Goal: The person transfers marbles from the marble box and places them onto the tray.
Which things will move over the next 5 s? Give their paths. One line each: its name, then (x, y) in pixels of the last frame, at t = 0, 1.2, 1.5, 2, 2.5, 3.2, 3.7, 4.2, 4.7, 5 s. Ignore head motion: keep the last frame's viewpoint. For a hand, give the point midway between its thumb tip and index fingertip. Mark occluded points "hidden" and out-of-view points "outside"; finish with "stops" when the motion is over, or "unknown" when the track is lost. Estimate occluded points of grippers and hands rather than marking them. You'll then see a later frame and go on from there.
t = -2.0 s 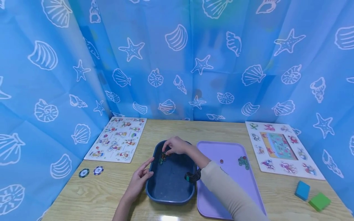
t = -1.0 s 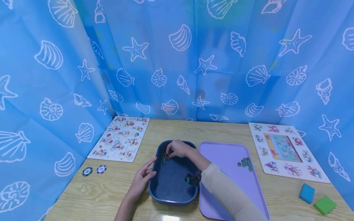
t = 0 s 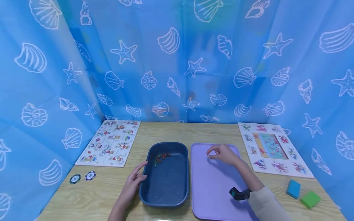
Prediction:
green marble: (209, 155) (219, 157) (223, 157) (223, 157) (223, 157) hidden hidden hidden hidden hidden
red marble: hidden hidden hidden hidden (157, 158) (202, 150) (211, 160) (217, 159) (228, 158) (228, 158)
right hand: (208, 153) (176, 148) (162, 150) (162, 157) (162, 156) (201, 148) (210, 157) (195, 147) (168, 151) (162, 154)

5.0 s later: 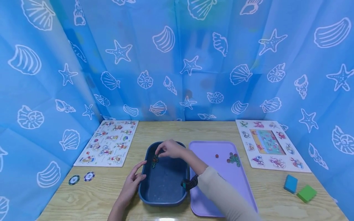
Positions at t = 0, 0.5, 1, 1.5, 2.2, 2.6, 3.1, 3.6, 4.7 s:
green marble: hidden hidden (158, 158) (169, 146) (204, 155) (209, 154) (209, 154) (209, 154) hidden
red marble: hidden hidden hidden hidden hidden hidden hidden (158, 157) (185, 144)
right hand: (160, 153) (161, 156) (162, 155) (173, 145) (205, 154) (196, 147) (163, 149) (162, 155) (190, 143)

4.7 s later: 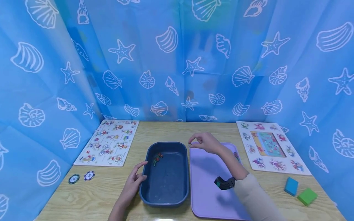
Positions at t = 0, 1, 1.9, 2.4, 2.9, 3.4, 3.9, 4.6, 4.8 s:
red marble: (190, 145) (217, 152) (217, 152) (217, 152) (217, 152) hidden hidden hidden hidden
red marble: hidden hidden hidden hidden (163, 156) (186, 142) (207, 155) (214, 159) (214, 159)
right hand: (191, 143) (201, 147) (162, 152) (162, 155) (164, 154) (184, 141) (206, 152) (184, 141) (169, 143)

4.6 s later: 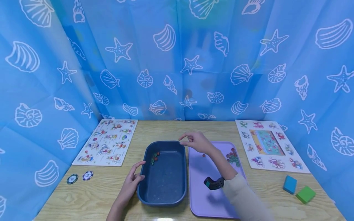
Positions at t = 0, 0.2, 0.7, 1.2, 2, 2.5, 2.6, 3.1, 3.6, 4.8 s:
red marble: hidden hidden hidden (155, 160) (183, 148) (208, 158) (208, 158) (213, 160) stops
right hand: (182, 141) (167, 143) (158, 153) (159, 158) (186, 145) (209, 155) (209, 156) (198, 146) (164, 145) (162, 153)

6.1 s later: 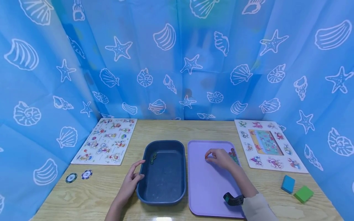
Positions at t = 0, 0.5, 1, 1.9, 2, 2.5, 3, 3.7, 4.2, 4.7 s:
red marble: (206, 158) (214, 160) (214, 160) (214, 160) (214, 160) hidden hidden hidden hidden hidden
green marble: hidden hidden hidden (156, 156) (157, 156) (163, 147) (197, 153) hidden hidden (217, 160)
right hand: (207, 156) (203, 149) (165, 143) (159, 154) (160, 154) (166, 146) (198, 151) (203, 154) (168, 152) (157, 152)

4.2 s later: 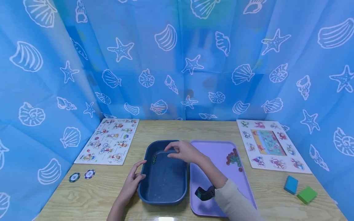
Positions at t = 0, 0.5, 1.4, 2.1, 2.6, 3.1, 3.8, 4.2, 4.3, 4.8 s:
green marble: hidden hidden (157, 157) (203, 152) (212, 162) (221, 164) stops
right hand: (170, 152) (158, 152) (161, 155) (202, 150) (212, 158) (191, 148) (159, 149) (159, 151) (159, 151) (161, 155)

